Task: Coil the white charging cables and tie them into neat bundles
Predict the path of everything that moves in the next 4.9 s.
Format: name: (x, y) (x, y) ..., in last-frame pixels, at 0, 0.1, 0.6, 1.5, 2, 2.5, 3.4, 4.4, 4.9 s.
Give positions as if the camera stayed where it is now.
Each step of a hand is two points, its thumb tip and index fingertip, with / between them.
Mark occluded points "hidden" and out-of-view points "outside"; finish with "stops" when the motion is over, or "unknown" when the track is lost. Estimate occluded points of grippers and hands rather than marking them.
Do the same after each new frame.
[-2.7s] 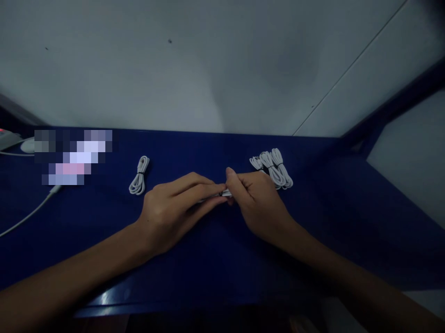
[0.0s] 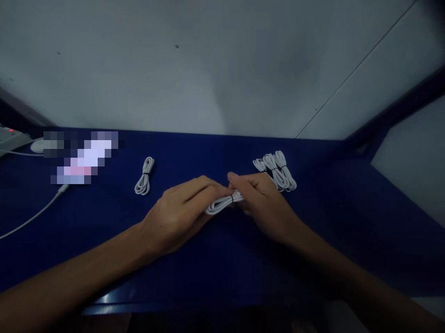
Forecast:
coiled white charging cable: (229, 199) (227, 194) (223, 191) (222, 188) (225, 189) (226, 190) (223, 187) (222, 185) (221, 183)
left hand: (221, 203)/(234, 196) (225, 204)/(229, 196) (226, 196)/(224, 193) (228, 195)/(229, 187) (226, 198)/(230, 188) (225, 197)/(230, 190) (224, 197)/(227, 185) (224, 193)/(224, 183) (224, 194)/(224, 182)
right hand: (228, 175)/(239, 207) (231, 172)/(241, 203) (227, 172)/(238, 206) (229, 169)/(236, 191) (230, 170)/(244, 192) (227, 169)/(240, 194) (227, 166)/(237, 200) (226, 165)/(233, 194) (226, 165)/(242, 201)

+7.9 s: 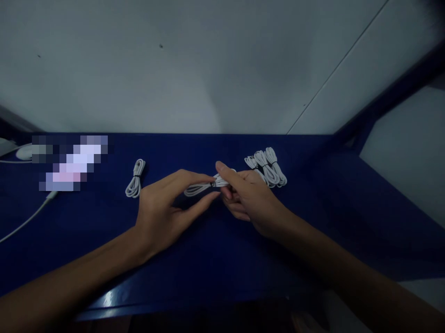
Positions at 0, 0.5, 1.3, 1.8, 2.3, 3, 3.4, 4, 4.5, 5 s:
coiled white charging cable: (212, 183) (214, 182) (217, 181) (220, 181) (221, 191) (208, 177) (204, 173) (216, 189) (218, 182) (216, 175)
left hand: (214, 194)/(220, 182) (210, 193)/(220, 183) (209, 193)/(220, 186) (219, 192)/(214, 181) (224, 201)/(232, 195) (214, 189)/(220, 183) (211, 185)/(216, 180) (225, 207)/(229, 200) (223, 197)/(234, 199) (220, 190)/(230, 193)
right hand: (214, 161)/(231, 200) (214, 161)/(229, 200) (219, 159)/(231, 203) (219, 161)/(234, 197) (219, 160)/(245, 198) (239, 140)/(217, 177) (241, 140)/(214, 173) (212, 169)/(206, 180) (212, 174)/(210, 184) (210, 180)/(210, 182)

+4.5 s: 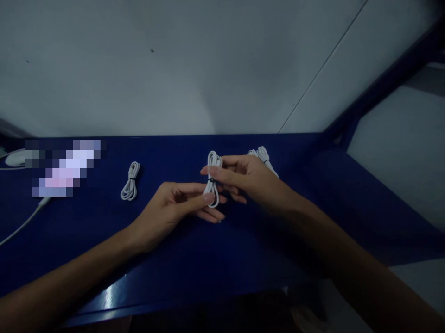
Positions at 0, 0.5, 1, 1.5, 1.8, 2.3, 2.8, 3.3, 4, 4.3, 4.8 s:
coiled white charging cable: (213, 179) (210, 172) (212, 168) (213, 171) (213, 171) (210, 172) (283, 137) (288, 156) (281, 166) (279, 168) (277, 167)
left hand: (218, 193)/(229, 195) (215, 187)/(225, 189) (218, 195)/(218, 188) (218, 196)/(218, 191) (218, 196)/(218, 193) (216, 188)/(221, 194) (215, 194)/(226, 195) (209, 189)/(224, 195) (208, 190)/(224, 198) (209, 189)/(224, 198) (203, 178)/(204, 182)
right hand: (206, 171)/(205, 182) (205, 177)/(205, 180) (205, 175)/(209, 177) (206, 170)/(204, 175) (206, 170)/(204, 176) (207, 172)/(201, 176) (273, 131)/(278, 135) (286, 158)/(296, 157) (280, 164)/(279, 166) (275, 164)/(275, 168) (275, 161)/(275, 167)

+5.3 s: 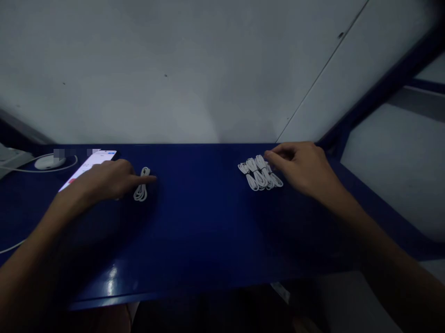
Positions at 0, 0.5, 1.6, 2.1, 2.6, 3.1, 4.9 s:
coiled white charging cable: (143, 184) (193, 183) (201, 183) (202, 187) (201, 181) (199, 182) (191, 174)
left hand: (151, 179)/(128, 188) (201, 186)/(196, 179) (209, 196)/(208, 179) (208, 193)/(204, 181) (206, 182)/(207, 174) (207, 186)/(202, 178) (202, 173)/(202, 171)
right hand: (266, 153)/(265, 161) (209, 173)/(211, 185) (207, 179)/(204, 187) (206, 185)/(205, 190) (209, 179)/(208, 186) (208, 182)/(206, 187) unknown

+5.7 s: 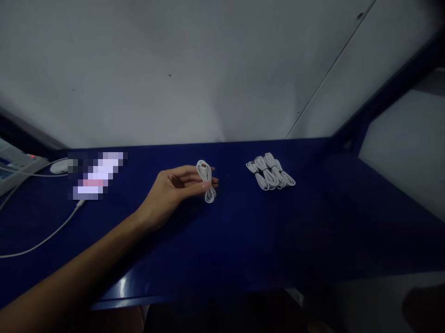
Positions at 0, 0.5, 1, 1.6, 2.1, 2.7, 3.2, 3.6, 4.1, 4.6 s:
left hand: (213, 184)/(214, 172) (204, 180)/(205, 168) (212, 181)/(215, 172) (206, 178)/(210, 174) (207, 179)/(206, 174) (209, 181)/(202, 171) (211, 185)/(209, 173) (210, 182)/(209, 177) (211, 191)/(216, 174) (206, 179)/(208, 171)

